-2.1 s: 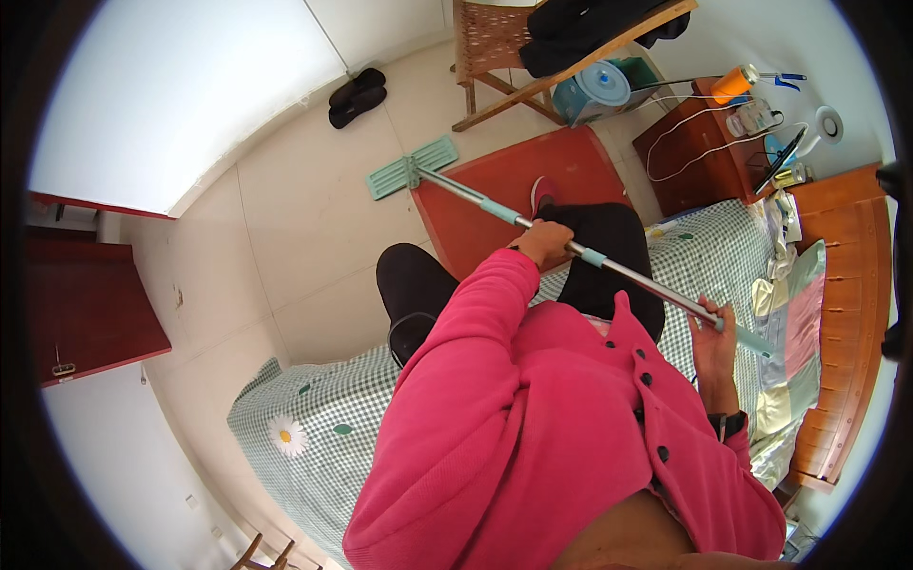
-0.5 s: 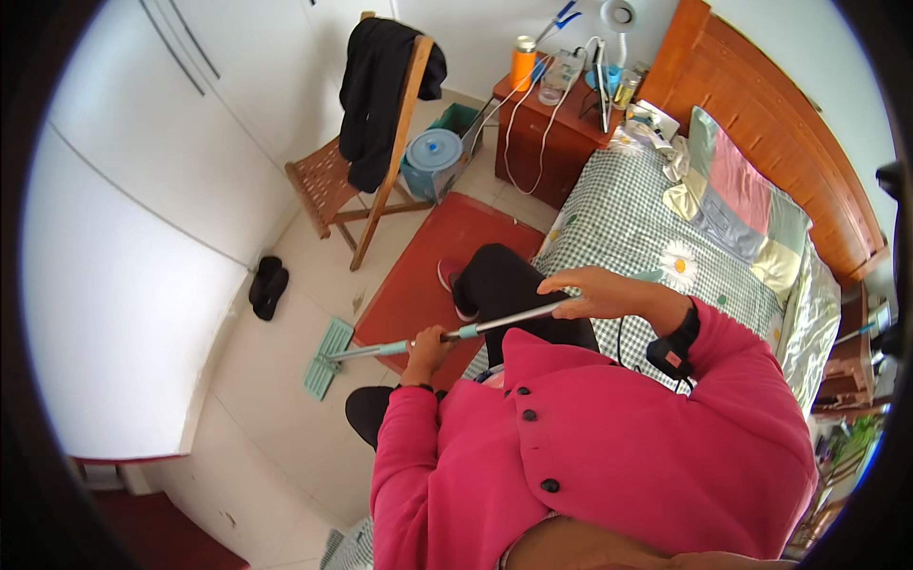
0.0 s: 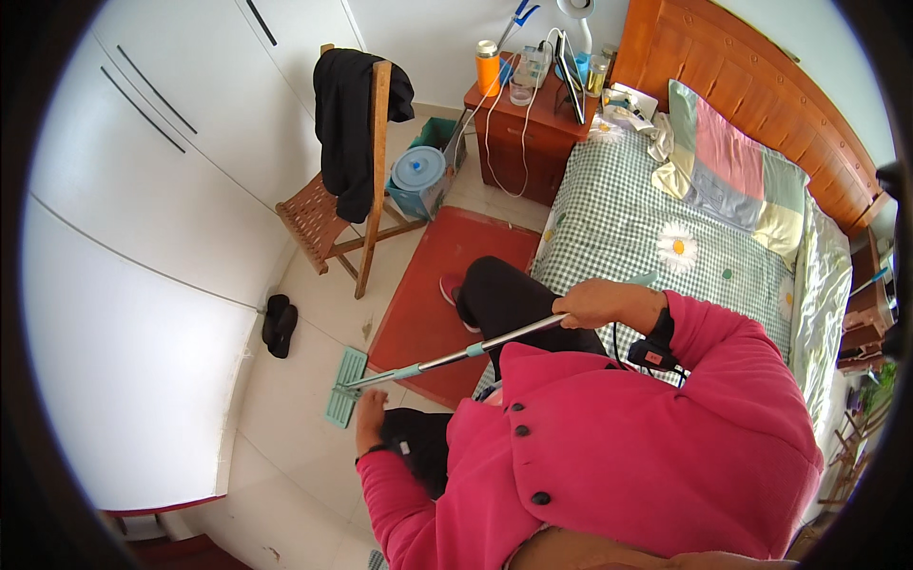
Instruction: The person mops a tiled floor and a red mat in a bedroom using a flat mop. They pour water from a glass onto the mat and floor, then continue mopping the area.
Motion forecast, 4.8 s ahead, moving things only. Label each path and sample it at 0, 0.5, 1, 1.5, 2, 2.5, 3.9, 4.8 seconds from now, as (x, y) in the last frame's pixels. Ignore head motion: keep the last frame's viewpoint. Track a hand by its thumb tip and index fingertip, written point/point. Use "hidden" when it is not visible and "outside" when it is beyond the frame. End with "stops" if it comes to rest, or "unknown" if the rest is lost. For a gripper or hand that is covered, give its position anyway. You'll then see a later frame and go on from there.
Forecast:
clear drinking glass: (524, 88) (524, 88) (524, 88) (524, 88) (524, 88) (524, 88) (524, 91) (459, 125)
left hand: (384, 395)/(384, 398) (407, 453)/(379, 452) (385, 446)/(378, 456) (381, 416)/(374, 421) (412, 399)/(403, 394) (423, 397)/(411, 388) (455, 362)/(447, 352) (458, 364)/(451, 351)
right hand: (567, 327)/(567, 316) (564, 327)/(564, 317) (575, 323)/(568, 311) (551, 328)/(551, 316) (543, 332)/(546, 317) (555, 332)/(550, 318) (512, 100)/(547, 86) (464, 149)/(469, 115)

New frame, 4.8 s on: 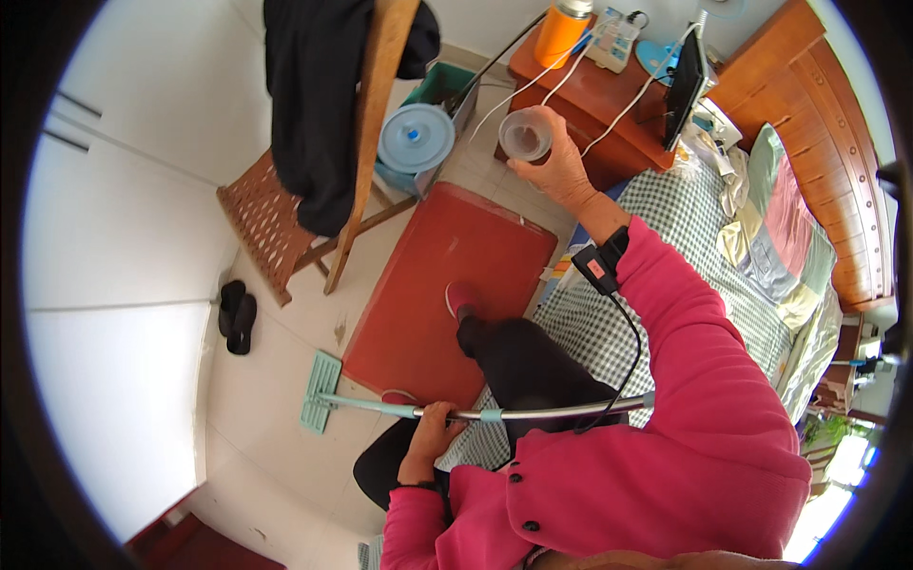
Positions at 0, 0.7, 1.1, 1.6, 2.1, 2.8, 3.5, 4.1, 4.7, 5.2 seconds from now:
teal flat mop with metal handle: (412, 412) (397, 411) (377, 403) (372, 402) (373, 402) (376, 401) (377, 401) (377, 403) (375, 402) (385, 411)
clear drinking glass: (525, 135) (322, 349) (334, 342) (336, 340) (334, 338) (342, 326) (340, 326) (345, 321) (342, 307) (359, 305)
left hand: (464, 425)/(456, 411) (460, 424)/(447, 413) (457, 425)/(442, 406) (446, 422)/(438, 407) (446, 421)/(442, 407) (451, 423)/(444, 405) (451, 423)/(444, 406) (448, 421)/(444, 409) (430, 402)/(426, 401) (428, 406)/(426, 405)
right hand: (514, 163)/(532, 108) (355, 347)/(329, 316) (361, 341)/(340, 320) (361, 339)/(344, 321) (358, 335)/(341, 320) (366, 323)/(345, 307) (365, 322)/(344, 307) (369, 317)/(349, 299) (368, 309)/(350, 278) (393, 306)/(361, 258)

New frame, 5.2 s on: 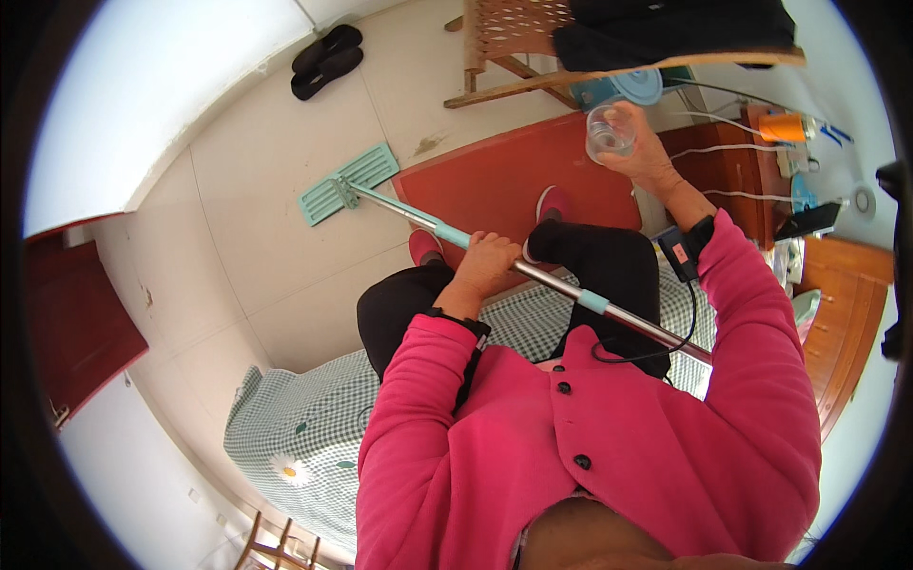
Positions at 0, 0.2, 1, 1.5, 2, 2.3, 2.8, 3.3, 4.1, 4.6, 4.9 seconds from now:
teal flat mop with metal handle: (461, 239) (455, 259) (408, 264) (416, 266) (438, 265) (425, 259) stops
clear drinking glass: (611, 133) (672, 171) (693, 190) (630, 167) (425, 173) (394, 176) (397, 175) (395, 172) (393, 169) (403, 157) (408, 173)
left hand: (511, 264)/(511, 262) (497, 288)/(496, 280) (447, 282)/(447, 275) (452, 289)/(448, 277) (501, 303)/(495, 287) (523, 297)/(520, 290) (528, 294)/(532, 277) (533, 293)/(535, 277) (530, 295)/(538, 278) (527, 291)/(528, 283) (529, 289)/(527, 284)
right hand: (604, 158)/(616, 105) (660, 190)/(682, 147) (680, 205)/(706, 171) (620, 193)/(637, 142) (433, 194)/(424, 151) (404, 191)/(392, 159) (408, 186)/(398, 160) (405, 180)/(395, 159) (403, 171)/(393, 155) (413, 168)/(400, 141) (419, 179)/(403, 156)

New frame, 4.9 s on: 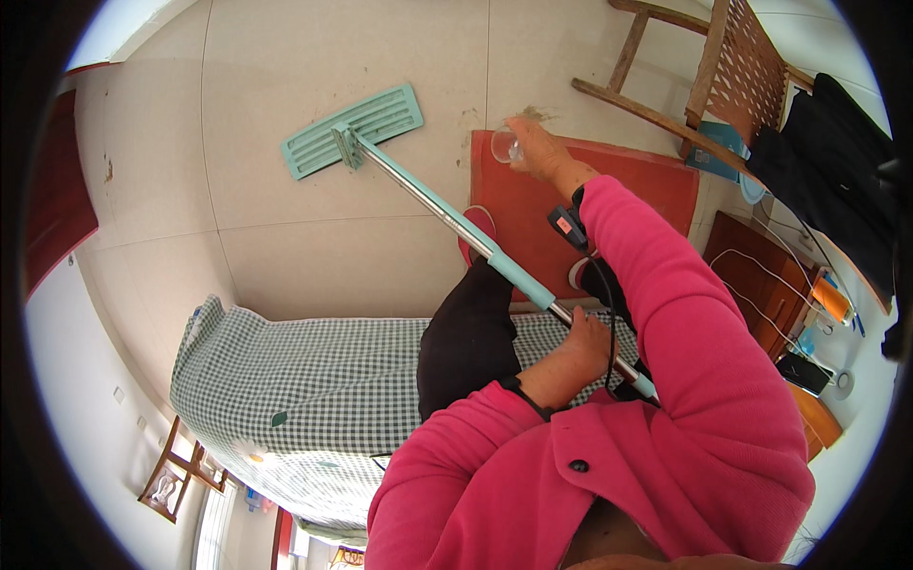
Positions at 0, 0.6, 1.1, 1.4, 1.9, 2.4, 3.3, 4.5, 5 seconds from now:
teal flat mop with metal handle: (492, 256) (493, 257) (491, 254) (493, 254) (492, 256) (520, 272) (546, 316) (544, 309) (548, 309)
clear drinking glass: (506, 145) (497, 180) (486, 183) (482, 179) (484, 176) (572, 177) (793, 356) (798, 320) (806, 336)
left hand: (602, 353)/(597, 343) (597, 351)/(591, 342) (611, 347)/(620, 320) (622, 344)/(631, 313) (613, 349)/(618, 327) (590, 342)/(590, 330) (555, 344)/(560, 325) (552, 344)/(553, 328) (560, 344)/(561, 322)
right hand: (517, 160)/(510, 122) (507, 190)/(493, 160) (491, 197)/(484, 173) (488, 193)/(480, 168) (494, 188)/(486, 162) (561, 206)/(570, 143) (787, 339)/(797, 343) (799, 306)/(801, 327) (799, 306)/(814, 310)

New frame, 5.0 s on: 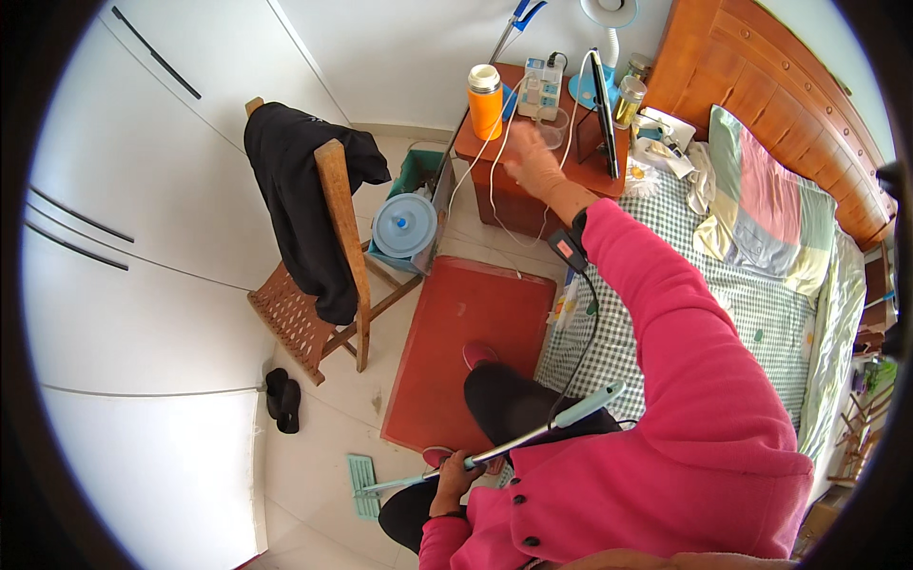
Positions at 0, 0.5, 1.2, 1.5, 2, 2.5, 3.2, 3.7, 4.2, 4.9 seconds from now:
teal flat mop with metal handle: (439, 473) (450, 476) (455, 478) (455, 477) (457, 494) (445, 506) stops
left hand: (483, 467)/(473, 458) (483, 472)/(470, 467) (481, 473)/(474, 466) (480, 471)/(474, 465) (476, 471)/(470, 458) (433, 524)/(408, 512) (431, 507)/(410, 493) (428, 503)/(412, 492) stops
right hand: (509, 164)/(512, 130) (660, 468)/(650, 463) unknown

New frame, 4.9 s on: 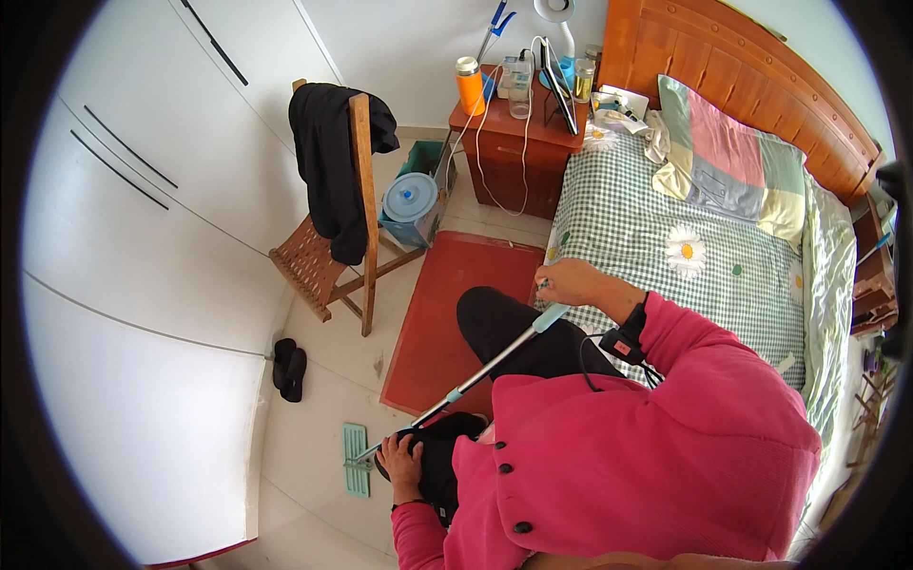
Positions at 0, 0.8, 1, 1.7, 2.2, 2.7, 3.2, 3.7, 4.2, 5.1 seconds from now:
teal flat mop with metal handle: (425, 416) (416, 421) (413, 422) (384, 438) (370, 450) (348, 481) (365, 514) (388, 499) (385, 499) (376, 532)
left hand: (421, 445)/(409, 436) (424, 444)/(407, 434) (425, 444)/(408, 435) (422, 429)/(398, 411) (399, 437)/(386, 435) (368, 459)/(360, 467) (394, 481)/(386, 488) (426, 447)/(416, 455) (415, 449)/(410, 455) (397, 482)/(389, 489)
right hand: (540, 296)/(543, 284) (546, 290)/(545, 279) (546, 290)/(547, 276) (529, 342)/(493, 319) (520, 400)/(495, 390) (536, 397)/(509, 391) (460, 385)/(450, 373) (452, 328)/(462, 284) (463, 374)/(459, 348) (379, 427)/(367, 424)

